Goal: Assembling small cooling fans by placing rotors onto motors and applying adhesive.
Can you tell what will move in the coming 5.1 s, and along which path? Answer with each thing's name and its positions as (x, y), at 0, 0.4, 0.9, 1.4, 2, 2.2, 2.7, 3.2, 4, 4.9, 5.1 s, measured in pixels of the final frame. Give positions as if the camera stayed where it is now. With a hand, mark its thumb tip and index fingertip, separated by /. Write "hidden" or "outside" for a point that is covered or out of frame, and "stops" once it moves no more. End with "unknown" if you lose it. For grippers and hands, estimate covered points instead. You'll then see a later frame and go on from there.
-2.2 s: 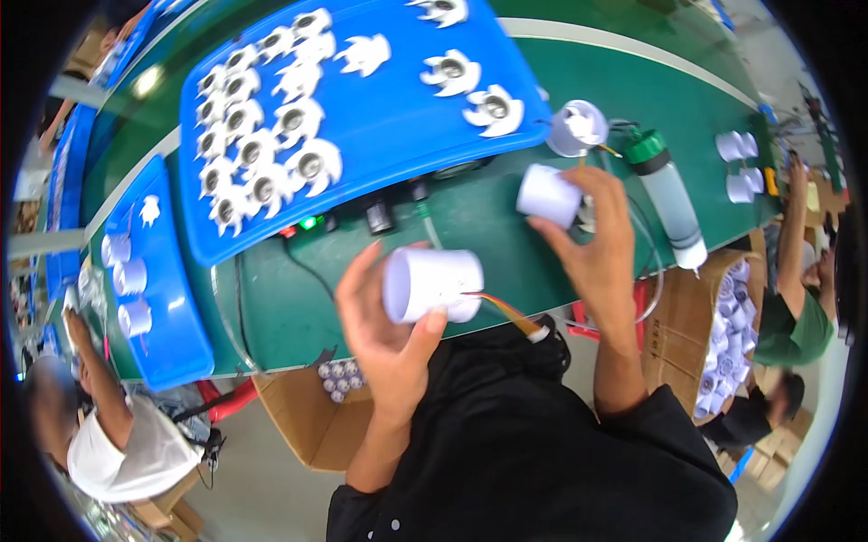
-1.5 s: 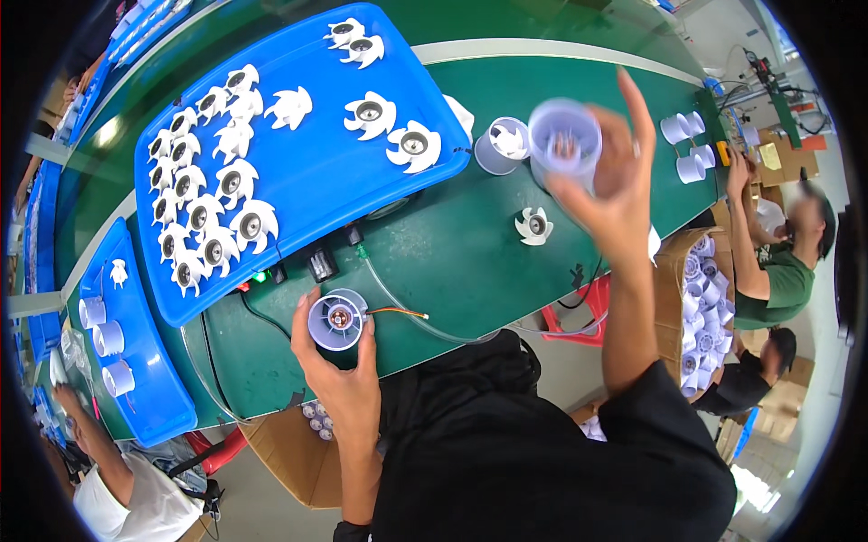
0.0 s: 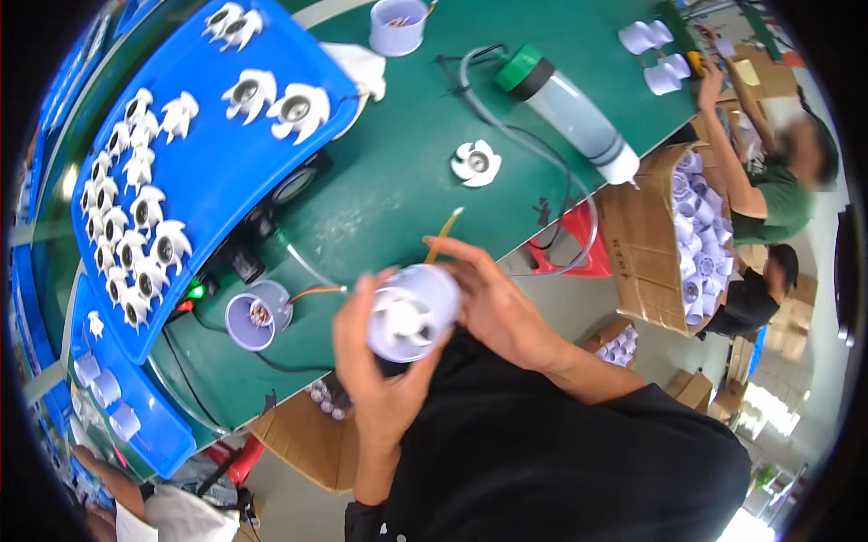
lavender fan housing with motor: (258, 316) (258, 316) (258, 316) (258, 316) (258, 316) (258, 316) (258, 316) (258, 316) (278, 302) (301, 317) (302, 317)
lavender fan housing with motor: (412, 312) (580, 197) (652, 195) (356, 393) (220, 370) (219, 369) (232, 364) (238, 355) (270, 340) (260, 367) (257, 368)
white fan rotor: (475, 163) (475, 163) (475, 163) (475, 163) (475, 163) (478, 168) (316, 133) hidden hidden hidden hidden
white fan rotor: (403, 320) (402, 274) (402, 220) (402, 220) (531, 144) (481, 158) (310, 129) hidden hidden hidden hidden
left hand: (437, 331)/(365, 278) (387, 321)/(383, 311) (370, 320)/(368, 313) (421, 386)/(326, 369) (242, 358)/(186, 378) (245, 353)/(184, 379) (264, 336)/(201, 361) (271, 342)/(204, 355) (301, 339)/(211, 353) (308, 347)/(214, 362) (303, 349)/(214, 364)
right hand: (501, 292)/(427, 244) (597, 214)/(554, 116) (693, 283)/(655, 93) (429, 258)/(429, 191) (513, 160)/(540, 107) (468, 185)/(468, 141) (323, 145)/(282, 92) (303, 234)/(263, 203) (314, 314)/(272, 257) (322, 341)/(270, 283) (320, 340)/(268, 284)

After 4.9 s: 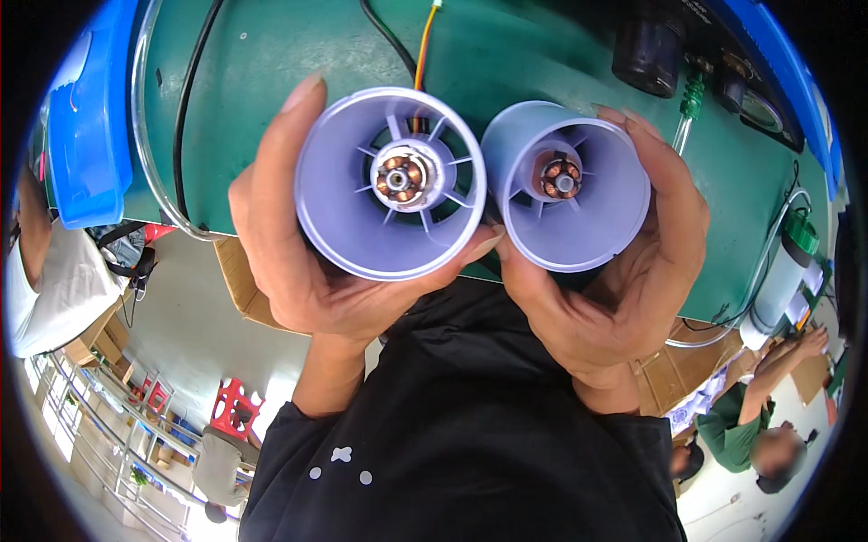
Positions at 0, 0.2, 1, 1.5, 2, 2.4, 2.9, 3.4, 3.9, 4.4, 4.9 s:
lavender fan housing with motor: (566, 187) (561, 186) (715, 270) (778, 282) (804, 145) (825, 168) stops
lavender fan housing with motor: (391, 183) (405, 182) (743, 372) (810, 405) (766, 280) (749, 309) (541, 154) (533, 137) (636, 257) (725, 267) (726, 280)
white fan rotor: hidden hidden hidden hidden hidden hidden hidden hidden hidden (776, 295) (698, 259)
left hand: (505, 225)/(278, 90) (495, 222)/(273, 95) (608, 331)/(650, 241) (717, 339)/(814, 311) (705, 280)/(770, 213) (701, 294)/(755, 242) (559, 159)/(490, 32) (559, 158)/(486, 39) (596, 229)/(587, 128) (652, 263)/(703, 185) (649, 269)/(700, 200)
right hand: (509, 225)/(626, 111) (503, 219)/(630, 110) (686, 280)/(771, 277) (704, 307)/(824, 323) (788, 146)/(816, 138) unknown

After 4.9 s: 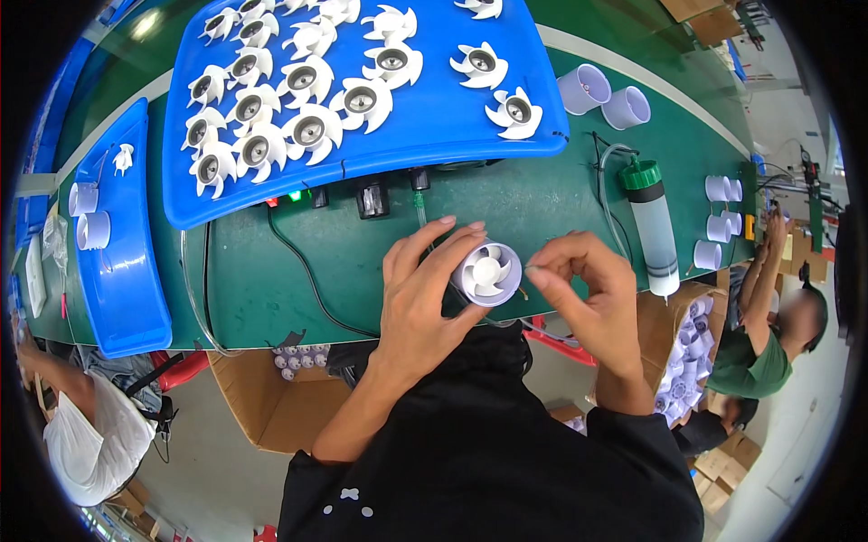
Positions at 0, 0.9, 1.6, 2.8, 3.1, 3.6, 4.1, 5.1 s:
lavender fan housing with motor: (486, 272) (495, 285) (482, 289) (115, 290) (90, 298) (95, 290) stops
lavender fan housing with motor: hidden hidden hidden hidden hidden (732, 258) (699, 254) (768, 212)
white fan rotor: (487, 271) (497, 282) (473, 294) (111, 291) (87, 300) hidden hidden hidden
left hand: (486, 295)/(476, 236) (486, 309)/(494, 249) (478, 314)/(462, 250) (143, 269)/(131, 257) (112, 276)/(103, 268) (176, 331)/(171, 306) (314, 306)/(313, 283) (403, 278)/(403, 261)
right hand: (535, 266)/(545, 258) (520, 307)/(549, 307) (550, 262)/(557, 277) (607, 85)/(635, 72) (609, 92)/(628, 89) (633, 100)/(634, 97) (706, 252)/(712, 242) (730, 200)/(733, 186)

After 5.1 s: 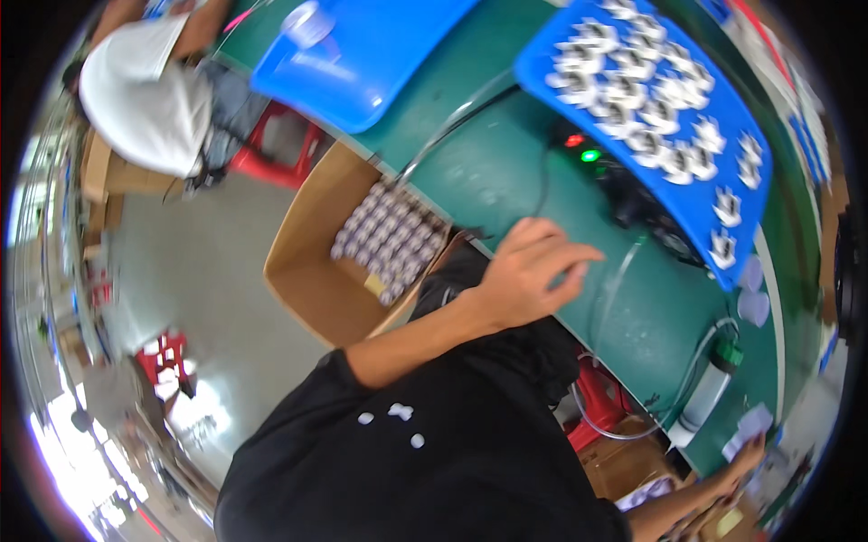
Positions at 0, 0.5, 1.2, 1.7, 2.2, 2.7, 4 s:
lavender fan housing with motor: (736, 447) (639, 325) (647, 318) stops
lavender fan housing with motor: (755, 420) (658, 292) stops
glue dispenser syringe with green cap: (707, 393) (707, 393) (720, 427) (720, 375) (715, 370) (711, 375) (727, 361)
left hand: (589, 276)/(607, 268) (609, 353)/(650, 283) (607, 335)/(640, 294) (605, 335)/(639, 296) (607, 337)/(642, 298) (607, 336)/(641, 298) (599, 336)/(653, 311)
right hand: (719, 419)/(728, 413) (640, 322)/(654, 307) (719, 421)/(752, 401) (750, 445)/(787, 348) (742, 445)/(786, 342) (733, 456)/(786, 351) (755, 425)/(785, 351)

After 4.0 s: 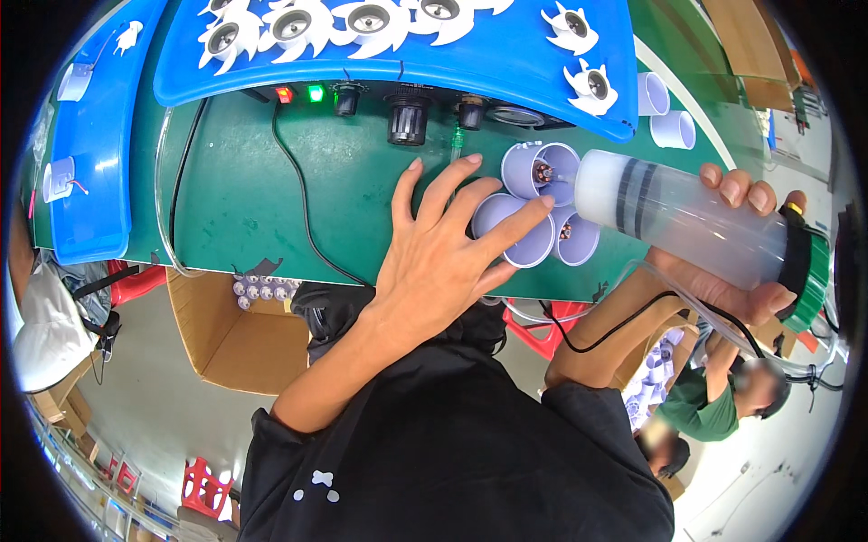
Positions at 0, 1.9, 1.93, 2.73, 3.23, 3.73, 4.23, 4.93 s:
lavender fan housing with motor: (515, 230) (515, 230) (515, 230) (515, 230) (515, 230) (512, 251) (463, 219) (441, 214)
glue dispenser syringe with green cap: (698, 228) (696, 275) (696, 275) (696, 278) (710, 316) (667, 233) stops
left hand: (497, 266)/(545, 207) (499, 256)/(556, 232) (499, 256)/(557, 232) (497, 253)/(554, 229) (495, 255)/(552, 229) (500, 277)/(503, 210) (477, 251)/(460, 171) (461, 243)/(436, 167)
right hand: (775, 324)/(791, 195) (760, 366)/(788, 238) (761, 366)/(788, 238) (762, 365)/(789, 237) (762, 420)/(804, 293) (641, 209)/(678, 192) (680, 181)/(703, 166) (517, 34)/(501, 7)

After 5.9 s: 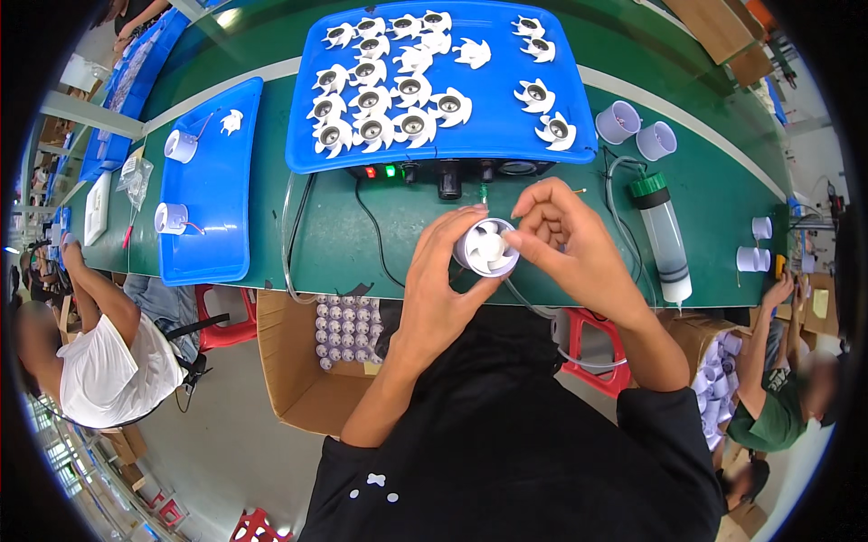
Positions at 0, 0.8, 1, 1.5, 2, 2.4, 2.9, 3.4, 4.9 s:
lavender fan housing with motor: (488, 248) (501, 244) (498, 246) (269, 240) (186, 194) (172, 189) stops
lavender fan housing with motor: (547, 204) (547, 204) (547, 204) (547, 204) (547, 204) (547, 204) (551, 203) (532, 238) (457, 215)
white fan rotor: (487, 247) (500, 245) (496, 246) (274, 239) (186, 191) hidden hidden hidden hidden
white fan rotor: (450, 106) (450, 106) (450, 106) (450, 106) (450, 106) (450, 106) (450, 106) (450, 106) (469, 100)
white fan rotor: (534, 95) (534, 95) (534, 95) (534, 95) (534, 95) (534, 95) (521, 88) hidden (535, 59)
left hand: (494, 272)/(482, 214) (504, 275)/(498, 211) (500, 275)/(494, 213) (300, 249)/(253, 228) (202, 190)/(169, 185) (422, 233)/(431, 215) (547, 237)/(540, 177) (535, 266)/(523, 208) (482, 244)/(449, 184)
right hand: (510, 237)/(520, 228) (535, 247)/(561, 262) (535, 244)/(564, 272) (632, 207)/(626, 254) (614, 236)/(605, 277) (612, 192)/(610, 221) (519, 115)/(522, 104) (542, 116)/(542, 111) (510, 138)/(492, 121)

